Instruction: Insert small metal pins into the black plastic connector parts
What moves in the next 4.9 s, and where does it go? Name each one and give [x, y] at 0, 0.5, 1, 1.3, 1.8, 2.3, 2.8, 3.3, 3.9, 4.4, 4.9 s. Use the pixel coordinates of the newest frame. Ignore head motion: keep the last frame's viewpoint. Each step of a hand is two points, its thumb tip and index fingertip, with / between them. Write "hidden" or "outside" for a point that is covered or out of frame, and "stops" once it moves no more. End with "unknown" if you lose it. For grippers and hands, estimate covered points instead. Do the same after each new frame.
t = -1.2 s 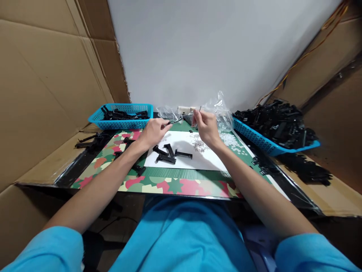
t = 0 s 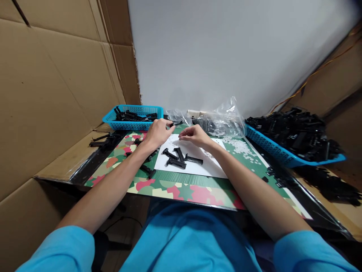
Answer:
black plastic connector: [175, 124] [177, 126] [177, 128] [176, 127] [177, 128] [182, 133] [182, 134] [182, 133] [182, 133] [184, 134] [185, 140]
left hand: [175, 126]/[174, 123] [176, 129]/[176, 126] [176, 130]/[176, 128] [176, 130]/[176, 127] [177, 130]/[177, 127] [180, 135]/[180, 133] [181, 136]/[182, 135] [180, 136]/[182, 133] [181, 136]/[182, 132] [182, 138]/[183, 135] [185, 144]/[187, 144]
right hand: [180, 139]/[180, 139] [182, 138]/[183, 138] [180, 142]/[179, 143] [183, 141]/[182, 142] [188, 138]/[183, 140] [190, 132]/[191, 133] [190, 133]/[190, 133] [192, 131]/[191, 131] [192, 132]/[192, 133] [195, 132]/[191, 132] [195, 138]/[189, 130]

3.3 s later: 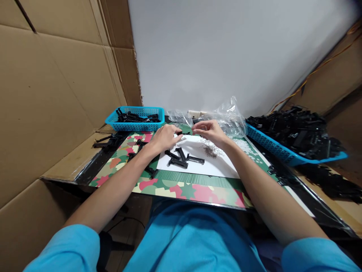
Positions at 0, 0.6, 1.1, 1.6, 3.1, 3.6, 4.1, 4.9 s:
black plastic connector: [183, 133] [184, 133] [185, 134] [186, 140] stops
left hand: [182, 136]/[183, 133] [182, 136]/[183, 132] [183, 138]/[185, 135] [187, 144]/[189, 143] [188, 145]/[187, 147] [188, 145]/[185, 147] [187, 144]/[182, 148] [186, 145]/[187, 146]
right hand: [193, 131]/[193, 131] [193, 132]/[193, 132] [196, 132]/[192, 132] [196, 138]/[190, 130] [194, 138]/[190, 131] [193, 137]/[190, 134] [191, 132]/[193, 134] [191, 126]/[193, 136]

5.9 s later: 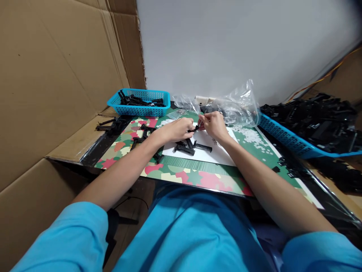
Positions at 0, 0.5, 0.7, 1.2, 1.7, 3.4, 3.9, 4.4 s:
black plastic connector: [193, 129] [193, 129] [193, 129] [195, 128] [201, 118] outside hidden hidden
left hand: [193, 133]/[189, 136] [193, 132]/[190, 135] [193, 132]/[189, 135] [193, 131]/[188, 136] [198, 122]/[203, 118] [207, 135]/[205, 137] stops
right hand: [197, 114]/[200, 125] [201, 112]/[199, 122] [201, 112]/[199, 123] [201, 112]/[199, 122] [220, 104]/[212, 111] unknown

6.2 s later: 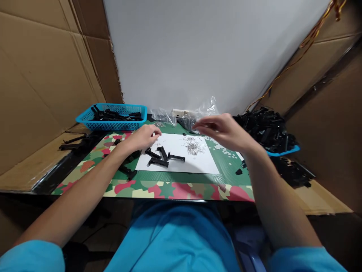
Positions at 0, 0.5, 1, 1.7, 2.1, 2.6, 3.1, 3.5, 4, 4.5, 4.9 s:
black plastic connector: [176, 158] [176, 158] [176, 151] [181, 143] [176, 141] stops
left hand: [159, 136]/[161, 136] [172, 147]/[172, 147] [174, 149]/[171, 151] [177, 145]/[178, 142] [174, 142]/[173, 140] [175, 144]/[173, 144] [176, 143]/[174, 141] [175, 144]/[175, 142] [176, 144]/[175, 142] [177, 137]/[179, 137] [176, 135]/[177, 137]
right hand: [196, 129]/[195, 131] [187, 140]/[189, 142] [181, 159]/[180, 151] [184, 140]/[186, 144] [202, 138]/[207, 140] [203, 148]/[204, 147] [203, 146]/[203, 145] [202, 145]/[203, 145] [201, 139]/[201, 138] [188, 141]/[188, 142] [184, 143]/[184, 144]

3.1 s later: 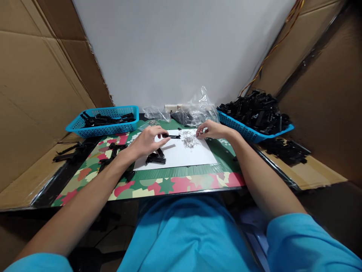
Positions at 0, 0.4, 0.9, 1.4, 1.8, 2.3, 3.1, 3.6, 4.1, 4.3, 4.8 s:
black plastic connector: [172, 137] [172, 138] [172, 138] [174, 137] [172, 137] [171, 139] [171, 137] [172, 136] [173, 136] [174, 135] [177, 129]
left hand: [170, 139]/[169, 137] [170, 140]/[169, 138] [170, 140]/[169, 138] [169, 133]/[172, 132] [168, 130]/[170, 133] [168, 129]/[172, 138] [169, 127]/[171, 135] [169, 126]/[172, 133] [168, 126]/[171, 132] [168, 126]/[171, 132] [171, 127]/[174, 128]
right hand: [198, 138]/[198, 137] [197, 137]/[199, 137] [195, 131]/[195, 130] [181, 135]/[182, 136] [177, 138]/[178, 139] [171, 131]/[172, 132] [170, 127]/[169, 129] [169, 126]/[169, 128] [169, 126]/[168, 128] [168, 127]/[166, 128] [174, 131]/[174, 128]

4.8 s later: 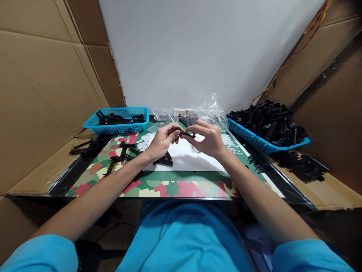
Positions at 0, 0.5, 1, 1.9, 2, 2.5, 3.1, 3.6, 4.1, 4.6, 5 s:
black plastic connector: [187, 134] [182, 140] [179, 146] [178, 146] [178, 146] [177, 147] [177, 146] [177, 146] [162, 119] [163, 123] [161, 123]
left hand: [182, 131]/[183, 132] [179, 142]/[181, 138] [173, 149]/[177, 148] [173, 149]/[175, 151] [173, 149]/[176, 151] [174, 150]/[175, 151] [173, 150]/[172, 152] [174, 149]/[172, 151] [163, 123]/[159, 122] [163, 125]/[160, 122] [160, 122]/[159, 121]
right hand: [184, 135]/[184, 133] [184, 140]/[183, 142] [179, 133]/[179, 138] [175, 132]/[179, 139] [175, 132]/[180, 140] [176, 134]/[180, 142] [178, 136]/[179, 143] [178, 136]/[179, 141] [174, 131]/[174, 136] [168, 141]/[170, 142] [171, 138]/[172, 139]

